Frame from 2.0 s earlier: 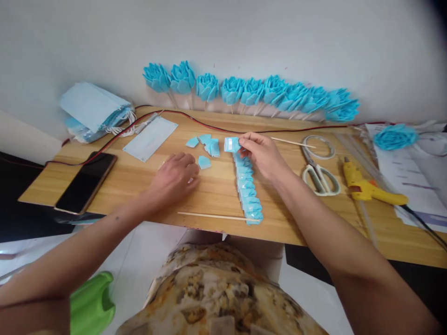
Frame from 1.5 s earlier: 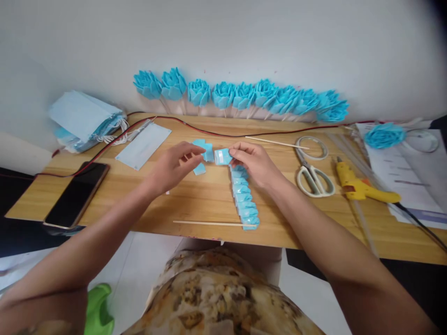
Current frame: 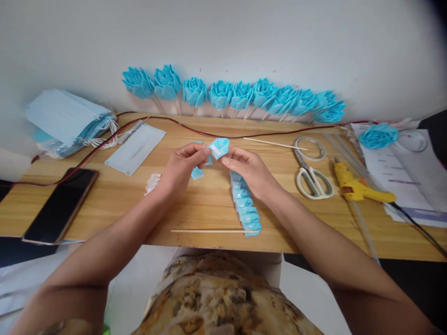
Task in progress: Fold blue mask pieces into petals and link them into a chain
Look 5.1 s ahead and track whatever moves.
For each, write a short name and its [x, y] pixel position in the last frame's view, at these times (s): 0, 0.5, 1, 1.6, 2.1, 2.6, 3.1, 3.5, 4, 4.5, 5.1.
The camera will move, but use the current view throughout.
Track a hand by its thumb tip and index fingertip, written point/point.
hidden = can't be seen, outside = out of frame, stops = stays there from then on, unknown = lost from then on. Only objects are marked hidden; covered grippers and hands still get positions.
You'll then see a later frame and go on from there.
folded blue mask petal: [219, 147] [224, 149] [224, 154] [224, 155] [224, 156] [224, 156] [221, 153] [219, 155] [220, 157] [219, 154] [224, 155]
left hand: [211, 150]/[207, 159] [214, 155]/[213, 159] [216, 160]/[218, 161] [215, 160]/[215, 164] [213, 162]/[215, 167] [214, 162]/[215, 169] [210, 148]/[210, 144] [218, 159]/[210, 165] [219, 161]/[212, 168] [214, 153]/[209, 162] [215, 160]/[219, 161]
right hand: [221, 161]/[218, 159] [223, 158]/[234, 166] [223, 164]/[232, 169] [223, 163]/[231, 169] [222, 165]/[230, 170] [223, 166]/[230, 171] [222, 163]/[234, 168] [220, 165]/[223, 169] [220, 165]/[227, 169] [220, 163]/[223, 167] [222, 163]/[232, 168]

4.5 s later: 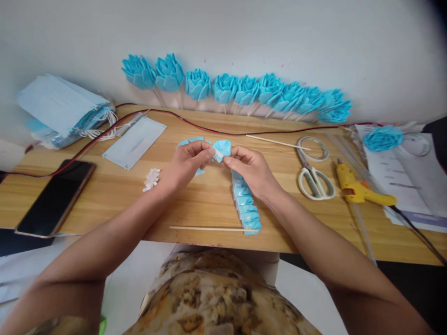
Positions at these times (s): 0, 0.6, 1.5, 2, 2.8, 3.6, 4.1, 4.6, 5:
folded blue mask petal: [221, 150] [227, 151] [226, 153] [223, 149] [219, 153] [210, 142] [198, 136] [205, 145] [208, 147]
left hand: [217, 150]/[211, 158] [217, 157]/[221, 157] [217, 159]/[219, 162] [193, 144]/[195, 150] [162, 164]/[163, 155] [212, 134]/[212, 141] [197, 127]/[196, 135] [206, 137]/[206, 143] [209, 139]/[208, 146]
right hand: [223, 159]/[225, 164] [225, 160]/[234, 166] [225, 161]/[232, 166] [225, 158]/[234, 163] [221, 163]/[230, 168] [231, 156]/[225, 144] unknown

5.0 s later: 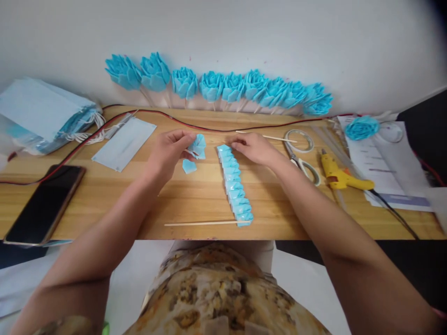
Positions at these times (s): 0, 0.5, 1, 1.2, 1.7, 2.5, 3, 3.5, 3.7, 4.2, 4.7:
folded blue mask petal: [198, 144] [204, 140] [216, 141] [216, 143] [218, 144] [220, 141] [223, 138] stops
left hand: [198, 136]/[198, 143] [206, 132]/[204, 140] [217, 134]/[215, 141] [217, 136]/[217, 141] [219, 138]/[217, 145] unknown
right hand: [233, 145]/[227, 146] [229, 147]/[228, 150] [229, 150]/[227, 151] [226, 150]/[224, 151] [226, 149]/[224, 150] [227, 148]/[226, 149] [231, 139]/[233, 138] [229, 145]/[226, 121] [229, 145]/[225, 121] [230, 145]/[223, 125] [231, 144]/[225, 126]

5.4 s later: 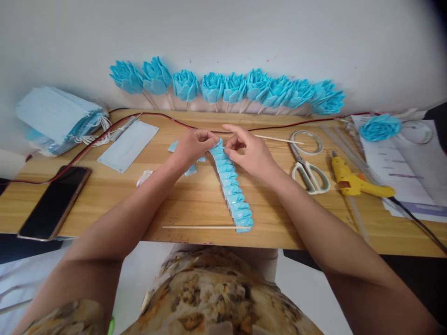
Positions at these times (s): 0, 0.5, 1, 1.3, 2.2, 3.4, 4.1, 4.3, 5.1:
folded blue mask petal: [217, 145] [218, 147] [217, 147] [219, 142] [224, 138] [225, 140] [220, 146] stops
folded blue mask petal: hidden hidden hidden hidden hidden hidden [195, 148] [198, 146] [217, 134]
right hand: [227, 152]/[219, 128] [225, 152]/[218, 124] [223, 155]/[214, 126] [227, 148]/[225, 116] [228, 147]/[223, 126] [232, 145]/[234, 150] [238, 140]/[232, 141] [242, 135]/[236, 129] [235, 134]/[227, 126]

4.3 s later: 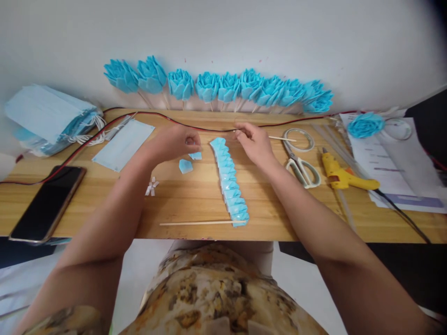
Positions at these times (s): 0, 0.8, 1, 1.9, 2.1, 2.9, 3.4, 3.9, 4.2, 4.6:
folded blue mask petal: [194, 144] [212, 131] [216, 134] [206, 145] [192, 160] stops
folded blue mask petal: hidden hidden hidden hidden [210, 149] [217, 144] [219, 130] [225, 133] [223, 135] [222, 137]
left hand: [198, 150]/[196, 150] [205, 128]/[203, 133] [208, 130]/[205, 135] [174, 144]/[179, 146] [178, 140]/[183, 132] [204, 148]/[206, 153] [197, 145]/[202, 144] [197, 149]/[200, 145] [186, 151]/[186, 152] [188, 146]/[184, 146]
right hand: [236, 133]/[231, 128] [230, 131]/[222, 125] [228, 133]/[218, 123] [219, 136]/[211, 135] [223, 133]/[214, 127] [228, 140]/[219, 133] [222, 131]/[213, 123] [227, 134]/[221, 127] [225, 137]/[220, 131] [224, 139]/[219, 133]

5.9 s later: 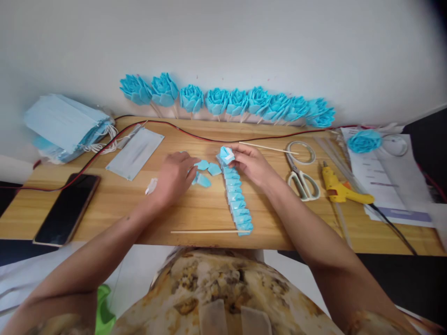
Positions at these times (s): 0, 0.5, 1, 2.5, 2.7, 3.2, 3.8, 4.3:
folded blue mask petal: [226, 155] [223, 158] [213, 186] [223, 158] [223, 160] [224, 160] [221, 155] [219, 153]
left hand: [198, 165]/[201, 167] [222, 157]/[217, 163] [210, 149]/[210, 157] [221, 160]/[213, 168] [222, 162]/[213, 169] [224, 164]/[216, 170] [219, 157]/[211, 166] [216, 154]/[208, 161]
right hand: [229, 155]/[222, 148] [229, 155]/[222, 148] [218, 183]/[220, 183] [224, 157]/[231, 164] [226, 153]/[227, 164] [222, 158]/[227, 166] [223, 157]/[227, 163] [226, 155]/[227, 163]

